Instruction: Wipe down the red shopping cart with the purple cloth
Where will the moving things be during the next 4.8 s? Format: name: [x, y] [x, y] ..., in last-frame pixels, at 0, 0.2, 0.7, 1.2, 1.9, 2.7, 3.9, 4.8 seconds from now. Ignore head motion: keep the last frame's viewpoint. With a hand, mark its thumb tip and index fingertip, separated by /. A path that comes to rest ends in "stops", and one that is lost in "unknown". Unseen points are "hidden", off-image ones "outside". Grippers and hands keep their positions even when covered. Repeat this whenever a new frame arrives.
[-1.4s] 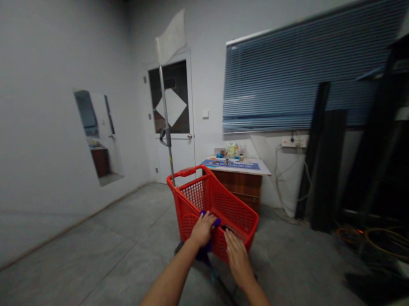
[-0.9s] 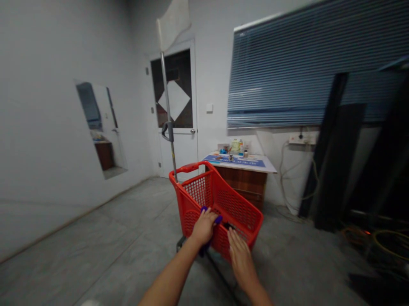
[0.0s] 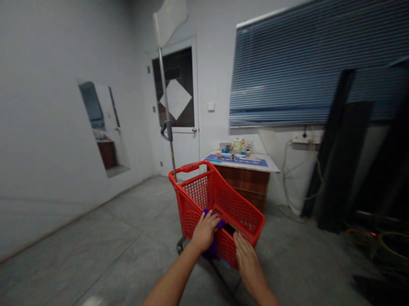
purple cloth: [210, 231] [210, 232] [209, 232] [211, 229] [211, 234] [208, 244] [208, 236] [201, 236]
left hand: [215, 228]/[223, 220] [221, 234]/[227, 225] [220, 233]/[226, 225] [221, 235]/[225, 223] [218, 233]/[223, 226] [215, 241]/[219, 232] [216, 241]/[219, 233] [209, 234]/[213, 226]
right hand: [239, 250]/[233, 234] [236, 250]/[231, 235] [237, 250]/[230, 234] [239, 252]/[232, 236] [238, 255]/[231, 238] [230, 263]/[224, 244] [227, 261]/[224, 243] [231, 256]/[225, 240]

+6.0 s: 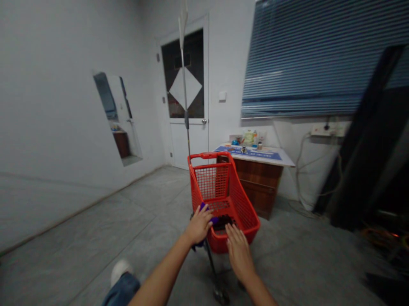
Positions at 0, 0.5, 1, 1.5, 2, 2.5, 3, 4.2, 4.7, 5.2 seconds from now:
red shopping cart: [219, 202] [219, 201] [219, 202] [218, 200] [218, 199] [218, 199] [219, 199] [221, 199] [227, 199] [228, 199]
left hand: [212, 223]/[217, 218] [212, 227]/[216, 222] [213, 232]/[218, 226] [206, 226]/[210, 222] [203, 225]/[206, 216] [205, 226]/[208, 217] [207, 227]/[210, 216] [205, 223]/[209, 217] [212, 219]/[215, 213] [215, 221]/[218, 213]
right hand: [230, 240]/[225, 225] [228, 239]/[224, 224] [226, 239]/[223, 224] [232, 232]/[228, 221] [224, 231]/[223, 218] [223, 232]/[222, 217] [223, 232]/[222, 217] [223, 234]/[222, 220] [232, 232]/[230, 218] [233, 232]/[230, 219]

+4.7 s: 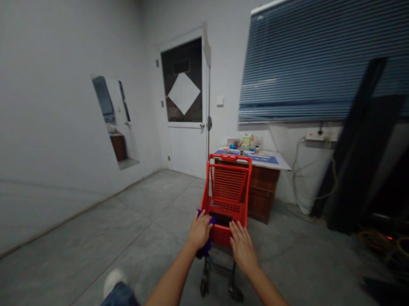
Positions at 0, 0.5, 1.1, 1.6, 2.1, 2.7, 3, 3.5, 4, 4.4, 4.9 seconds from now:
purple cloth: [204, 232] [207, 233] [204, 228] [206, 230] [201, 235] [201, 237] [211, 240] [210, 239] [207, 238] [200, 236] [205, 240]
left hand: [211, 224]/[214, 218] [214, 226]/[217, 218] [213, 224]/[215, 216] [214, 226]/[218, 218] [209, 227]/[214, 221] [208, 227]/[212, 220] [216, 231]/[218, 222] [215, 229]/[218, 221] [212, 231]/[217, 223] [206, 227]/[211, 222] [213, 229]/[215, 222]
right hand: [231, 237]/[229, 223] [232, 237]/[229, 223] [232, 237]/[229, 223] [232, 237]/[230, 223] [229, 235]/[226, 224] [225, 239]/[223, 223] [224, 238]/[223, 223] [225, 238]/[223, 223] [227, 239]/[225, 226] [223, 239]/[221, 224] [225, 240]/[223, 223]

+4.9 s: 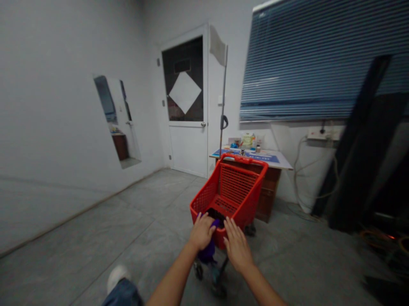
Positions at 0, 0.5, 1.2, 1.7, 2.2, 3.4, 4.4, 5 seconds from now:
red shopping cart: [229, 202] [229, 203] [230, 202] [230, 200] [233, 200] [245, 209] [248, 210] [250, 210]
purple cloth: [207, 238] [205, 237] [210, 236] [207, 233] [200, 231] [207, 232] [206, 227] [205, 228]
left hand: [215, 227]/[217, 220] [212, 224]/[214, 219] [219, 228]/[220, 224] [213, 225]/[215, 219] [205, 220]/[208, 215] [212, 224]/[215, 216] [210, 227]/[215, 214] [209, 226]/[214, 215]
right hand: [227, 238]/[224, 221] [228, 238]/[225, 221] [227, 238]/[225, 221] [232, 220]/[230, 209] [226, 223]/[224, 212] [223, 229]/[223, 214] [227, 225]/[228, 211] [232, 221]/[231, 209]

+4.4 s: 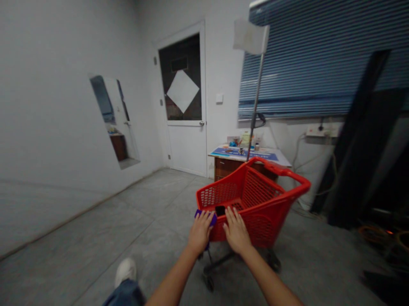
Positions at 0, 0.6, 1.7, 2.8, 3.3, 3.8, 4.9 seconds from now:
red shopping cart: [246, 208] [248, 208] [249, 208] [252, 210] [253, 213] stops
left hand: [209, 226]/[213, 213] [207, 225]/[213, 214] [215, 224]/[220, 213] [214, 219]/[218, 210] [220, 220]/[226, 210] [220, 218]/[225, 209] [217, 217]/[222, 208]
right hand: [225, 224]/[227, 210] [230, 220]/[229, 208] [229, 222]/[229, 209] [236, 220]/[235, 207] [236, 221]/[234, 209] stops

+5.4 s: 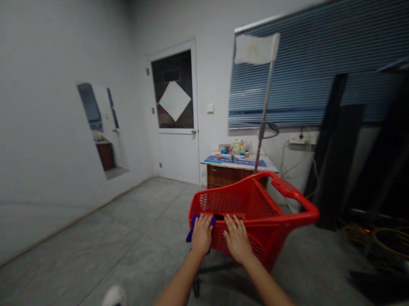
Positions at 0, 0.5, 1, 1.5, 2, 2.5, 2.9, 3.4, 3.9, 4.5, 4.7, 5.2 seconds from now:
purple cloth: [201, 229] [204, 230] [211, 232] [211, 233] [211, 234] [212, 232] [220, 235] [223, 233] [225, 234] [224, 236] [219, 233] [226, 235]
left hand: [208, 226]/[212, 216] [211, 227]/[215, 216] [219, 229]/[223, 217] [220, 228]/[224, 217] [220, 226]/[224, 217] [221, 227]/[225, 217] [229, 226]/[232, 217] [233, 230]/[238, 219] [235, 229]/[240, 219] [235, 230]/[240, 219] [228, 229]/[234, 219] [236, 230]/[242, 220]
right hand: [225, 230]/[225, 218] [232, 227]/[233, 213] [234, 229]/[235, 215] [234, 229]/[235, 215] [233, 228]/[235, 216] [238, 229]/[239, 215] [244, 230]/[244, 216] [245, 230]/[244, 216] [243, 231]/[243, 217] [244, 230]/[243, 216] [249, 231]/[247, 215] [253, 231]/[251, 217]

